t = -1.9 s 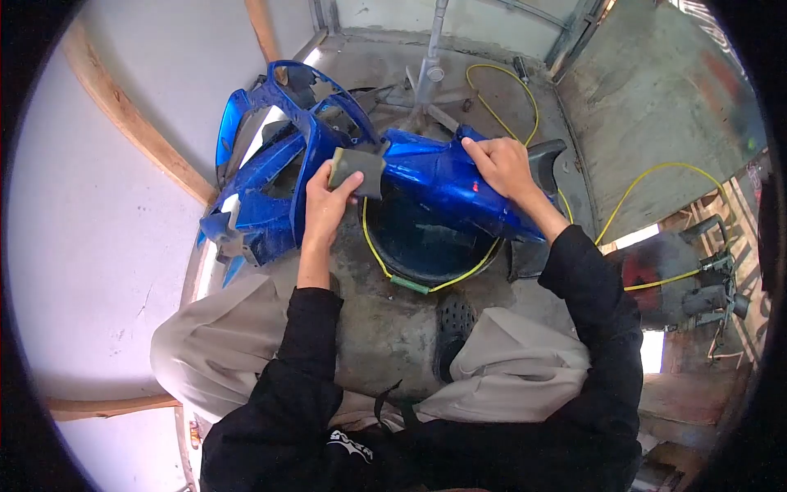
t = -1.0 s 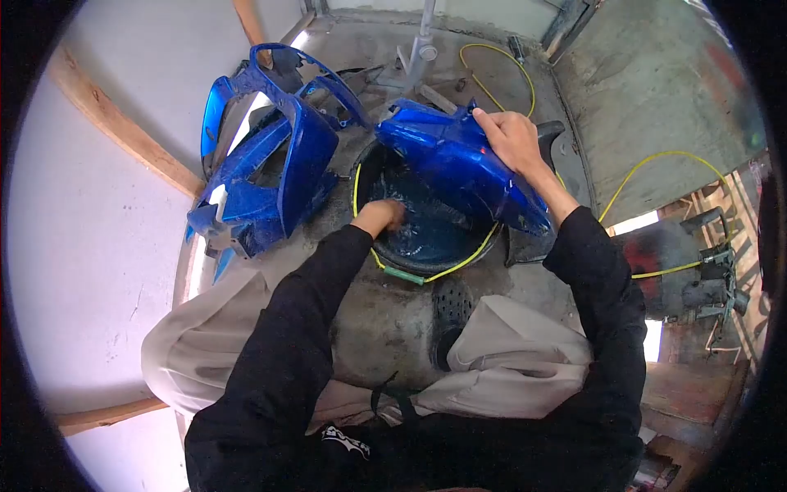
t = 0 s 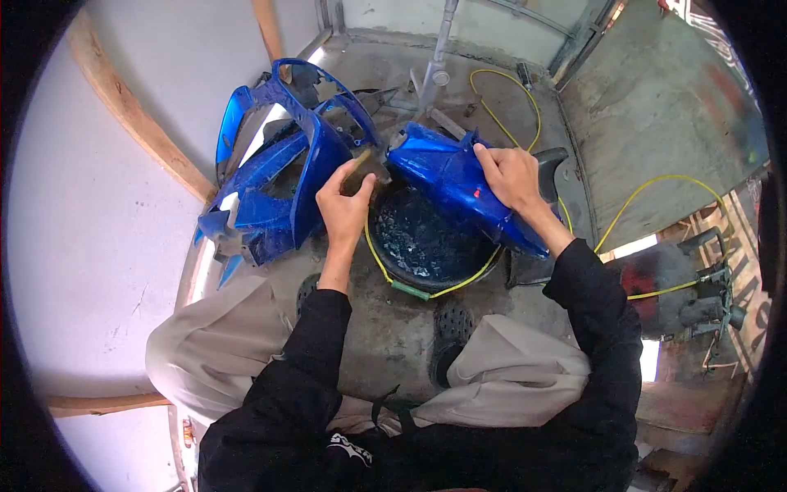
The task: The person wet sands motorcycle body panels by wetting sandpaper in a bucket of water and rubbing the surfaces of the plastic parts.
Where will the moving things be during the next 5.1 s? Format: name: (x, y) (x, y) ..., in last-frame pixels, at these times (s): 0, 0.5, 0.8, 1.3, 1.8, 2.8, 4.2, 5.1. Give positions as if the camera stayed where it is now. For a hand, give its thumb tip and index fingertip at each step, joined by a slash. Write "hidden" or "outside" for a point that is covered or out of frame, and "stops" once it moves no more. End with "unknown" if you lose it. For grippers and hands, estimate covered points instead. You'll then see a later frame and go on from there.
gray sandpaper pad with yellow sponge: (366, 171) (398, 167) (385, 162) (413, 172) (436, 177) (396, 141) (401, 159) (394, 162)
left hand: (370, 175)/(366, 163) (398, 181)/(399, 166) (388, 172)/(389, 164) (409, 183)/(414, 174) (439, 184)/(445, 176) (403, 152)/(404, 144) (397, 169)/(397, 166) (386, 168)/(388, 168)
right hand: (476, 148)/(488, 168) (471, 153)/(484, 172) (473, 152)/(486, 171) (468, 155)/(480, 175) (466, 159)/(478, 176) stops

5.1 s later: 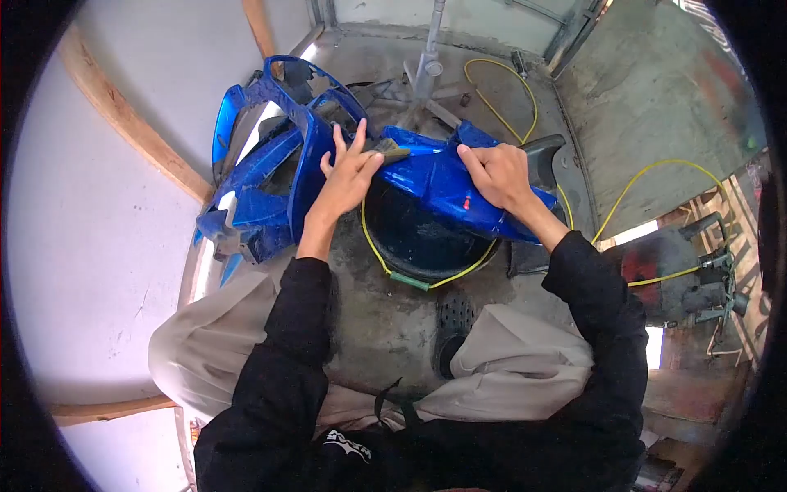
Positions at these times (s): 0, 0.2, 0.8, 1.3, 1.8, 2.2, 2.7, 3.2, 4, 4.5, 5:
gray sandpaper pad with yellow sponge: (389, 153) (426, 145) (386, 152) (384, 156) (393, 152) (395, 156) (421, 154) (428, 149) (425, 154) (429, 148) (344, 151)
left hand: (381, 159)/(383, 159) (417, 158)/(416, 154) (375, 160)/(380, 159) (375, 162)/(379, 163) (384, 158)/(386, 158) (385, 158)/(389, 156) (408, 158)/(409, 161) (416, 155)/(416, 157) (414, 159)/(416, 162) (418, 157)/(418, 158) (318, 140)/(335, 138)
right hand: (460, 149)/(471, 166) (463, 153)/(476, 171) (460, 150)/(474, 167) (460, 154)/(473, 170) (457, 151)/(470, 169) (457, 152)/(470, 169) (457, 154)/(468, 171) (464, 150)/(475, 168) (458, 154)/(472, 171) (462, 151)/(475, 169) (454, 164)/(473, 183)

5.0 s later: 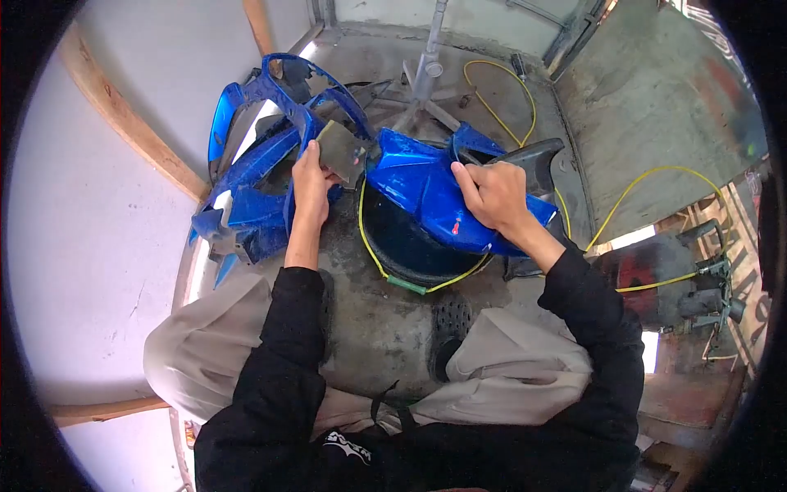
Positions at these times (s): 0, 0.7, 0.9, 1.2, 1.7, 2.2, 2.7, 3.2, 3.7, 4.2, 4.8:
gray sandpaper pad with yellow sponge: (342, 153) (409, 167) (395, 159) (391, 159) (436, 175) (427, 162) (394, 155) (422, 174) (428, 172) (385, 160) (399, 164)
blue motorcycle handlebar cover with red mark: (448, 197) (457, 187) stops
left hand: (316, 141)/(334, 139) (407, 168)/(409, 171) (396, 163)/(398, 163) (400, 172)/(405, 166) (430, 183)/(440, 177) (426, 173)/(433, 167) (394, 166)/(400, 154) (415, 193)/(425, 179) (418, 177)/(430, 171) (402, 182)/(400, 161) (400, 177)/(407, 160)
right hand: (454, 168)/(473, 188) (463, 151)/(473, 169) (460, 155)/(472, 172) (460, 155)/(471, 169) (462, 153)/(472, 170) (463, 152)/(475, 169) stops

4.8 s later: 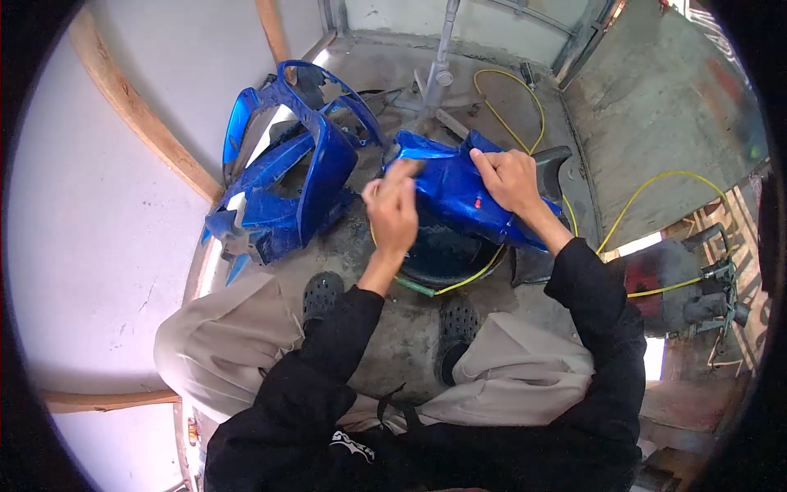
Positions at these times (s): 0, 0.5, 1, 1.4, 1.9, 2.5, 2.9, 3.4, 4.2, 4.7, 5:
gray sandpaper pad with yellow sponge: (409, 169) (361, 168) (372, 173) (414, 178) (401, 167) (401, 163) (417, 167) (393, 159) (408, 164) (469, 198) (459, 186)
left hand: (410, 181)/(417, 165) (339, 160)/(359, 158) (376, 178)/(367, 163) (412, 191)/(419, 177) (405, 176)/(406, 175) (403, 178)/(402, 160) (420, 182)/(422, 164) (400, 173)/(398, 156) (409, 174)/(414, 167) (457, 197)/(465, 198) (445, 189)/(453, 190)

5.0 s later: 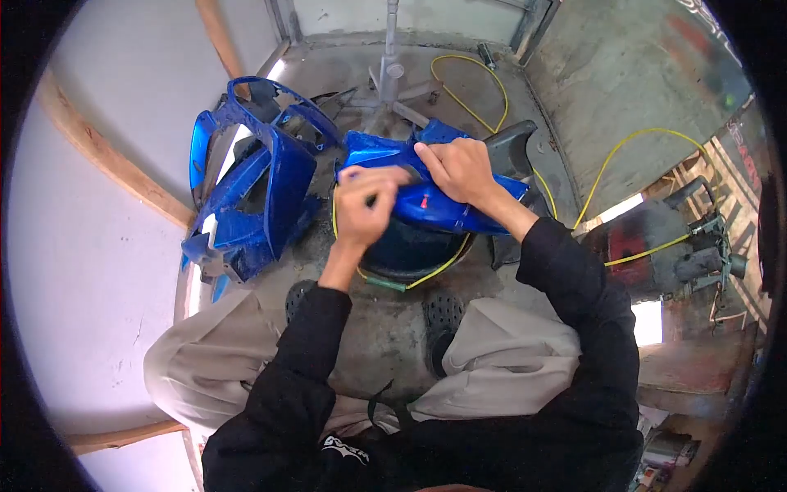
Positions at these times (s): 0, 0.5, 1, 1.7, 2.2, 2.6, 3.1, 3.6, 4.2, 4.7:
gray sandpaper pad with yellow sponge: (407, 176) (416, 192) (388, 170) (372, 172) (361, 174) (376, 192) (368, 182) (342, 153) (359, 182) (360, 168)
blue motorcycle handlebar cover with red mark: (425, 182) (424, 177) (425, 185) (417, 193) (407, 197) stops
left hand: (393, 181)/(403, 181) (404, 195)/(409, 199) (382, 170)/(384, 172) (365, 174)/(372, 160) (358, 201)/(367, 186) (377, 223)/(382, 211) (366, 212)/(369, 202) (348, 174)/(348, 169) (363, 208)/(360, 198) (363, 191)/(360, 176)
right hand: (418, 148)/(430, 162) (418, 145)/(432, 160) (416, 147)/(433, 163) (424, 163)/(448, 176) (411, 176)/(440, 185) (409, 182)/(433, 189) (408, 177)/(437, 189) stops

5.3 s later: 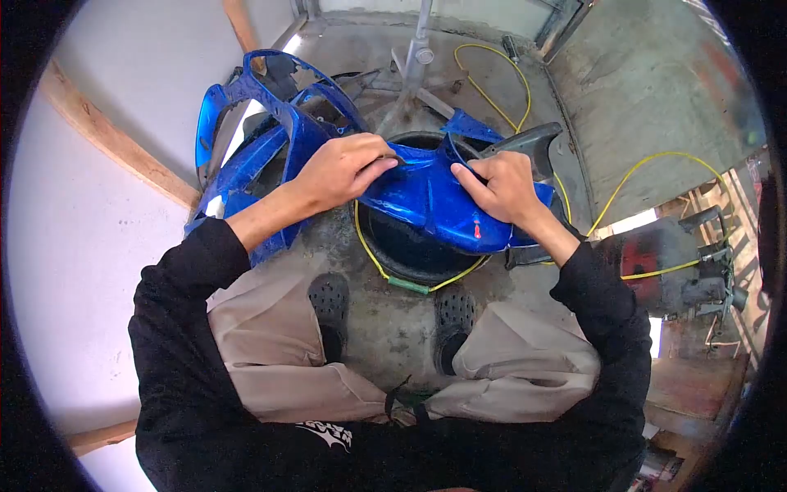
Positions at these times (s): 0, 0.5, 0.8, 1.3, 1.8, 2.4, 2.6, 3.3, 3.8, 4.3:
gray sandpaper pad with yellow sponge: (393, 159) (418, 197) (419, 209) (416, 195) (404, 189) (424, 212) (406, 186) (415, 202) (358, 123) (391, 163)
left hand: (390, 168)/(389, 158) (398, 218)/(418, 198) (403, 235)/(415, 220) (407, 216)/(417, 203) (391, 211)/(403, 195) (404, 233)/(424, 213) (391, 208)/(409, 190) (389, 219)/(411, 208) (348, 128)/(351, 122) (377, 181)/(395, 160)

